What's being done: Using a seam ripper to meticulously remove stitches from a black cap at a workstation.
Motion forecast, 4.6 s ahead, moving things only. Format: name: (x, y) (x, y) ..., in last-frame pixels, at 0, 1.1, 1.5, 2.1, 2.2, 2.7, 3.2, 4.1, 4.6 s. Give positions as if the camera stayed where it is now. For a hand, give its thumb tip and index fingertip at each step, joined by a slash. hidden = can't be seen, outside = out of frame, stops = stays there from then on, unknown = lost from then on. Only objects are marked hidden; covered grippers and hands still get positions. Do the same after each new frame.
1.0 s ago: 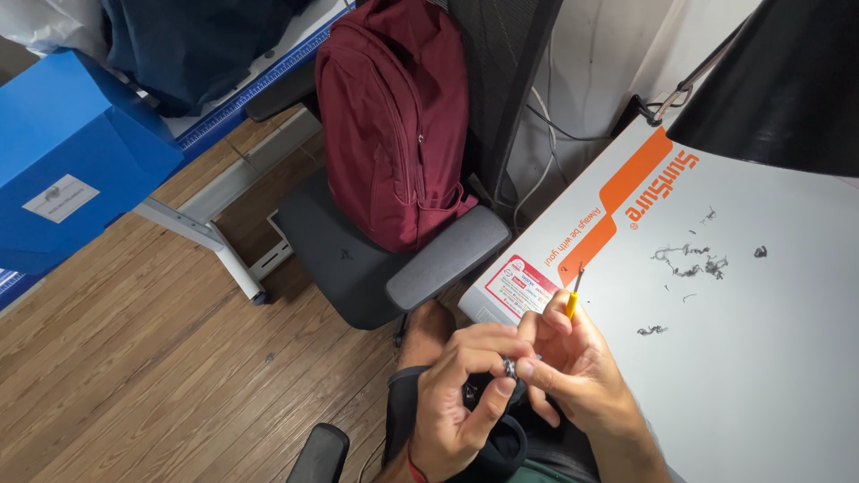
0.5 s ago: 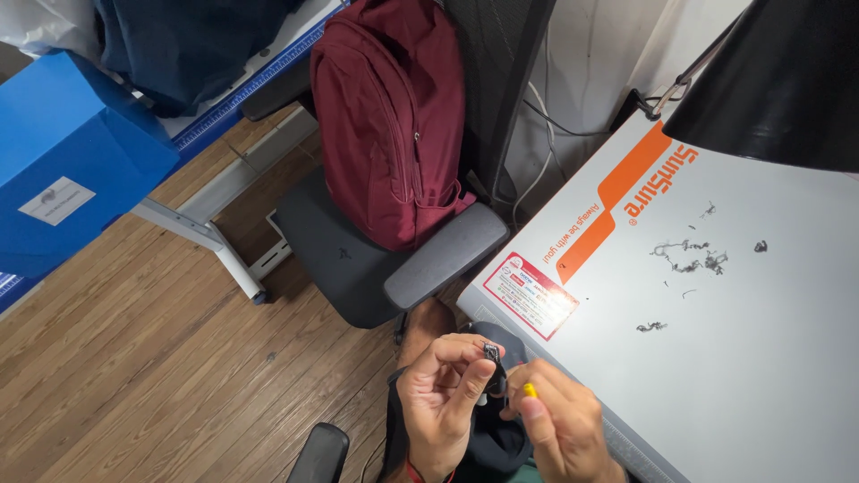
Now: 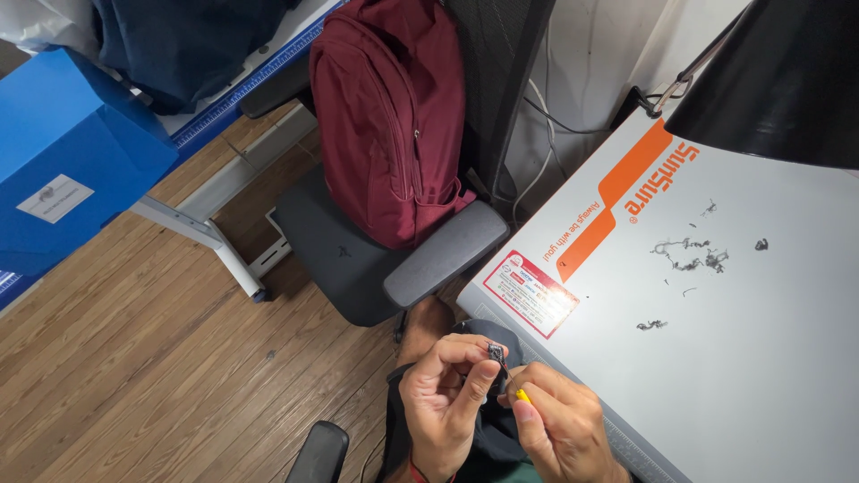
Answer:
yellow-handled seam ripper: (522, 394) (515, 378) (602, 358) (587, 309) (582, 303) (561, 286) (574, 371) (527, 399) (541, 385)
black cap: (494, 411) (498, 417) (508, 418) (507, 424) (508, 424) (506, 416) (500, 410) (497, 415) (506, 420)
left hand: (491, 365)/(491, 363) (493, 364)/(493, 363) (499, 364)/(499, 360) (500, 364)/(504, 371) (504, 368)/(504, 367) (503, 371)/(503, 370) (493, 371)/(490, 378) (493, 374)/(491, 376) (499, 376)/(498, 380)
right hand: (525, 401)/(517, 414) (520, 384)/(521, 412) (520, 379)/(570, 378) (526, 361)/(569, 344) (524, 359)/(564, 338) (515, 344)/(550, 320) (569, 384)/(545, 390) (530, 408)/(508, 415) (545, 388)/(520, 406)

